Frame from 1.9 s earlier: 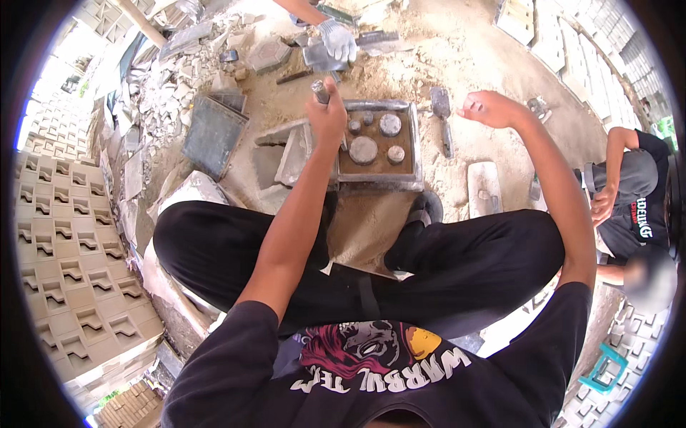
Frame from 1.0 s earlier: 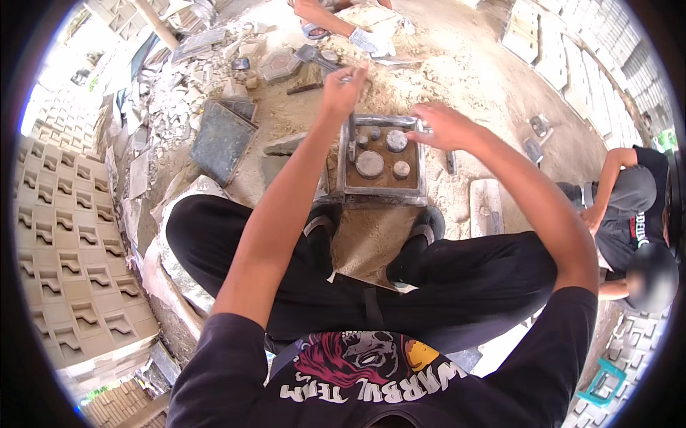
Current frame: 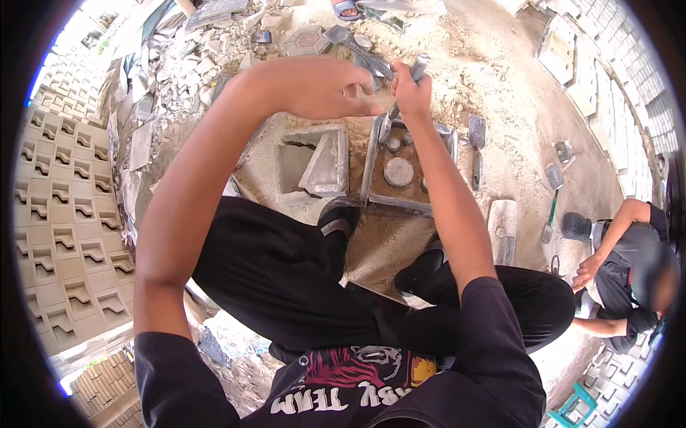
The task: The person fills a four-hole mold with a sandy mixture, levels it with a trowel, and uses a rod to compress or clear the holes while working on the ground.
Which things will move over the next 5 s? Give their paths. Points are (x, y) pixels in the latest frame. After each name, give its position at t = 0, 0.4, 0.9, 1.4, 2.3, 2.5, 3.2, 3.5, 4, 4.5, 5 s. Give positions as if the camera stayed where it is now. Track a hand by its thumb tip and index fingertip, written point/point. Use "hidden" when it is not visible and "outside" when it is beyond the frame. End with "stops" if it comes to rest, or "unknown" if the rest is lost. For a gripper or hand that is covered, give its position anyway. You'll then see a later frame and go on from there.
metal tamping rod: (402, 94) (404, 97) (404, 100) (393, 126) (399, 149) (395, 163) (398, 169) (391, 164) (402, 134) (414, 133) (416, 127)
left hand: (374, 113)/(359, 94) (374, 111)/(360, 97) (366, 110)/(355, 98) (372, 120)/(359, 105) (376, 101)/(356, 86) (387, 110)/(365, 96) (388, 126)/(371, 112) (396, 124)/(377, 112) (366, 89)/(344, 75) (380, 92)/(348, 88) (386, 99)/(367, 92)
right hand: (396, 63)/(394, 84) (392, 72)/(395, 90) (391, 75)/(393, 95) (375, 97)/(376, 117) (379, 129)/(384, 150) (373, 142)/(379, 163) (373, 162)/(383, 175) (365, 148)/(376, 170) (395, 90)/(398, 124) (422, 88)/(414, 118) (405, 93)/(406, 115)

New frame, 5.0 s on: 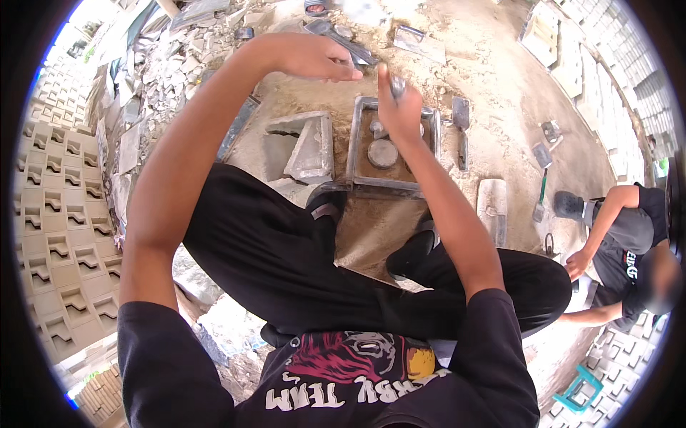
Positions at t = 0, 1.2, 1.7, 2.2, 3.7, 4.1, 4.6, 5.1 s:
metal tamping rod: (391, 104) (380, 104) (388, 78) (410, 78) (442, 87) (410, 77) (381, 79) (375, 81)
left hand: (358, 77)/(341, 73) (348, 76)/(333, 73) (357, 80)/(333, 77) (343, 89)/(334, 84) (340, 88)/(330, 83) (352, 89)/(337, 84) (350, 85)/(338, 77) (349, 85)/(334, 76)
right hand: (378, 71)/(381, 94) (361, 72)/(361, 92) (378, 41)/(383, 52) (404, 38)/(400, 55) (448, 44)/(439, 63) (408, 31)/(402, 53) (371, 36)/(371, 55) (364, 42)/(364, 60)

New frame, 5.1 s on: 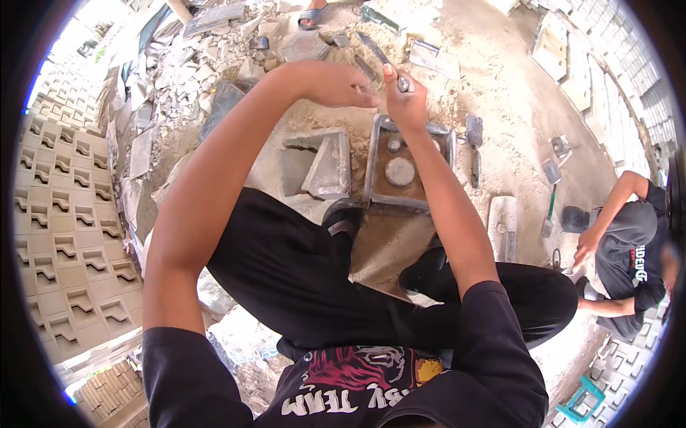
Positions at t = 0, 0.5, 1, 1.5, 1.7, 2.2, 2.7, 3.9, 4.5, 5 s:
metal tamping rod: (399, 103) (418, 110) (413, 105) (412, 109) (410, 109) (412, 104) (406, 97) (405, 102) (405, 104) (406, 95)
right hand: (389, 63)/(388, 80) (409, 68)/(402, 90) (397, 64)/(389, 75) (394, 71)/(394, 96) (392, 71)/(391, 92) (403, 65)/(397, 91) (397, 52)/(396, 79) (394, 65)/(394, 81) (394, 63)/(398, 89) (400, 46)/(401, 74)

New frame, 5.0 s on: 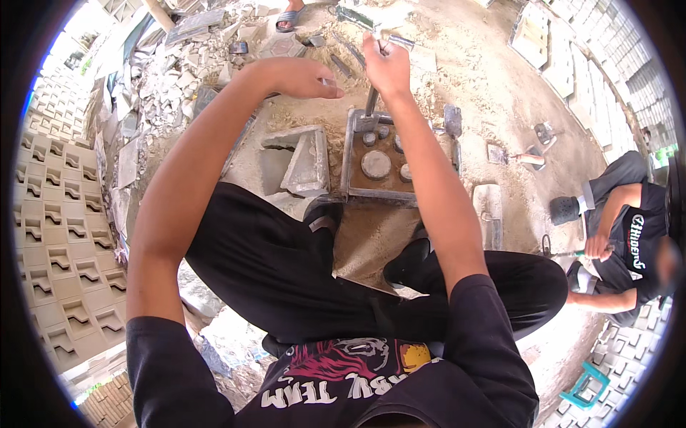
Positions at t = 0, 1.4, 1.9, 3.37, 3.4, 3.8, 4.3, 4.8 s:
metal tamping rod: (374, 88) (376, 105) (372, 109) (387, 129) (387, 131) (379, 131) (371, 140) (372, 157)
left hand: (340, 95)/(325, 87) (347, 98)/(334, 92) (343, 93)/(333, 90) (328, 82)/(336, 80) (325, 81)/(335, 80) (318, 78)/(334, 75) (330, 78)/(347, 76) (326, 86)/(336, 84)
right hand: (365, 41)/(368, 68) (374, 51)/(380, 87) (360, 62)/(366, 98) (381, 85)/(387, 119) (384, 88)/(391, 124) (374, 85)/(371, 107) (363, 109)/(368, 129) (353, 130)/(362, 157)

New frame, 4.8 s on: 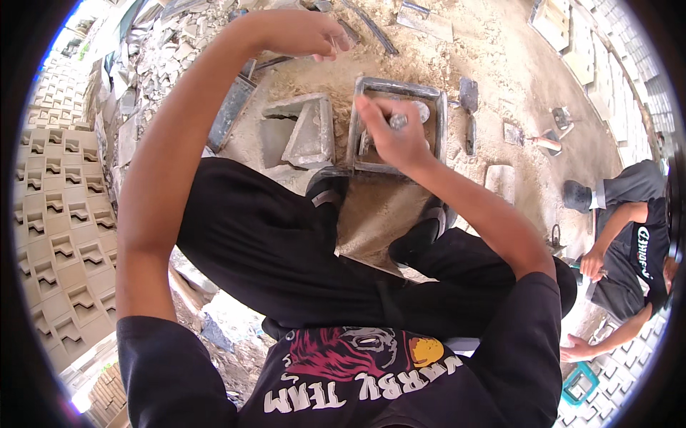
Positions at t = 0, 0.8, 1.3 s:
left hand: (329, 51)/(341, 48) (348, 61)/(358, 61) (325, 63)/(359, 69)
right hand: (358, 100)/(369, 130) (358, 118)/(376, 147) (377, 109)/(382, 139)

